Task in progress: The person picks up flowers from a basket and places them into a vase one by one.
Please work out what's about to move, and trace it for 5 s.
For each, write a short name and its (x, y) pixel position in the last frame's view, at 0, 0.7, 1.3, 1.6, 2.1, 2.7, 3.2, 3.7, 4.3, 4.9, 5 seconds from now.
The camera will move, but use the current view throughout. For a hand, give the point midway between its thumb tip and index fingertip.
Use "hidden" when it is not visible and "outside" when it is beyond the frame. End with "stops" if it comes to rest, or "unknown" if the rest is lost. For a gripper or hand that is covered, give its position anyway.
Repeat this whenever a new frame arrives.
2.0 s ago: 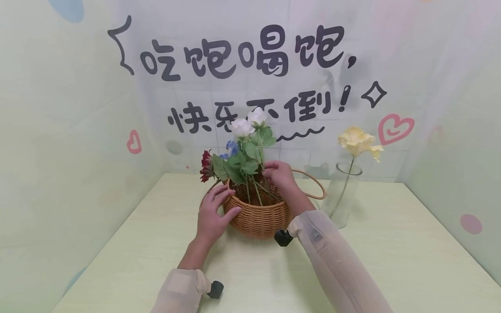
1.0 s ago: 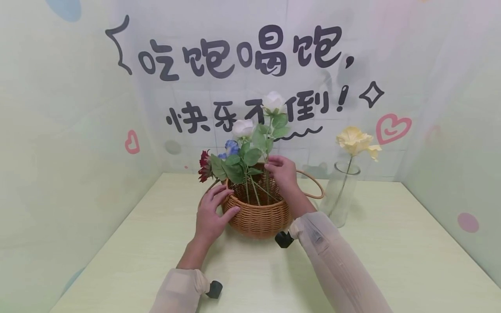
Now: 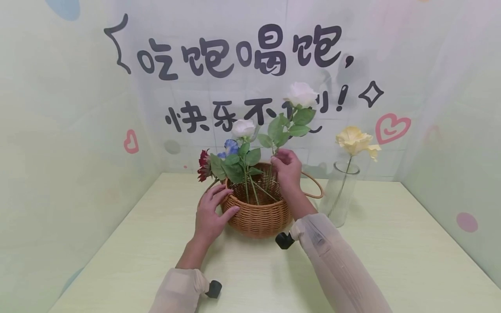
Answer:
white rose with leafy stem: (287, 129) (294, 126) (313, 125) (326, 122) (345, 118) (369, 112) (390, 108) (408, 104) (426, 93) (410, 120) (408, 123)
right hand: (266, 155) (272, 151) (287, 147) (295, 144) (309, 139) (331, 132) (350, 129) (367, 125) (382, 115) (367, 140) (366, 142)

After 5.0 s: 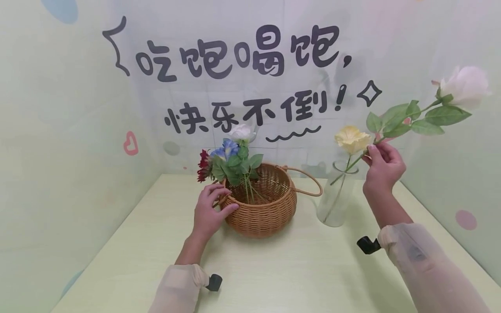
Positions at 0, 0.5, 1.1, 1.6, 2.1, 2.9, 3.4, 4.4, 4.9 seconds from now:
white rose with leafy stem: (406, 123) (404, 132) (400, 139) (394, 139) (394, 138) (392, 137) (388, 133) (382, 142) (380, 146)
right hand: (365, 142) (363, 151) (362, 156) (357, 157) (360, 157) (363, 153) (359, 148) (354, 159) (353, 162)

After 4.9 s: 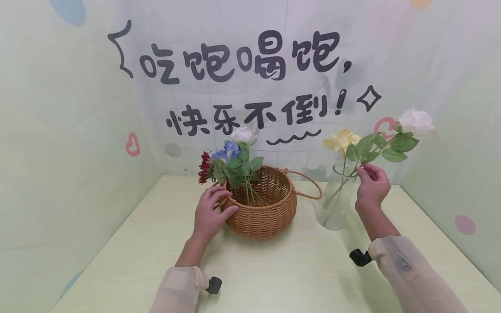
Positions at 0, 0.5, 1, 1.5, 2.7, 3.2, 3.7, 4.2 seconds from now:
white rose with leafy stem: (379, 150) (370, 158) stops
right hand: (353, 165) (353, 169) (351, 175) (340, 179) (282, 174) (275, 164) (260, 159) (245, 164)

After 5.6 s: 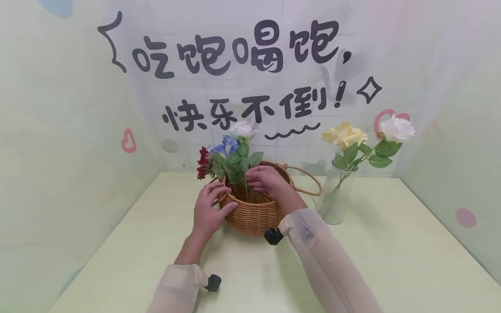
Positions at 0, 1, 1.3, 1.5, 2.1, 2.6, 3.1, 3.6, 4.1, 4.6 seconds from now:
pale pink rose with leafy stem: (243, 156) (243, 156) (243, 156) (243, 156) (246, 158) (246, 157) (246, 153) (245, 149) (246, 142) (252, 133)
right hand: (239, 174) (238, 177) (236, 177) (236, 178) (241, 175) (242, 174) (242, 174) (242, 174) (242, 168) (245, 163)

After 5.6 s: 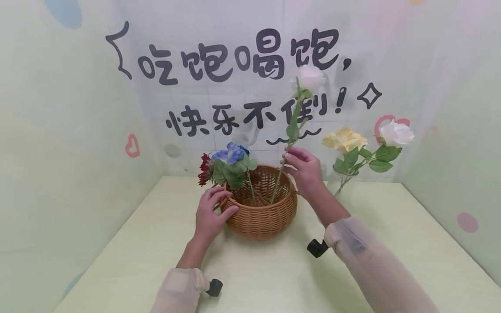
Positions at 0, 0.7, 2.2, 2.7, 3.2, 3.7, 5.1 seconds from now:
pale pink rose with leafy stem: (294, 124) (330, 118) (376, 94) (392, 91) (397, 108) (394, 124) (387, 140)
right hand: (278, 153) (308, 146) (352, 125) (362, 122) (360, 137) (358, 150) (354, 162)

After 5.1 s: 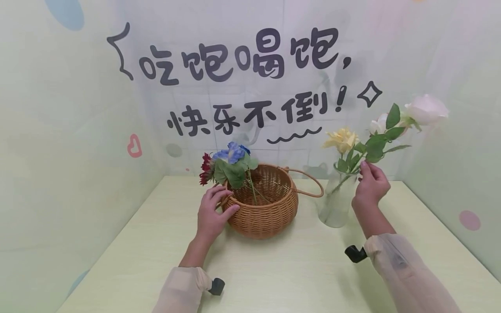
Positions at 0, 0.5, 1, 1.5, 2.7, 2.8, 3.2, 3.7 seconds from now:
pale pink rose with leafy stem: (387, 138) (382, 140) (381, 142) (380, 144) (378, 148) stops
right hand: (354, 161) (353, 162) (356, 163) (354, 166) (339, 180) (336, 180) (320, 179) (299, 179)

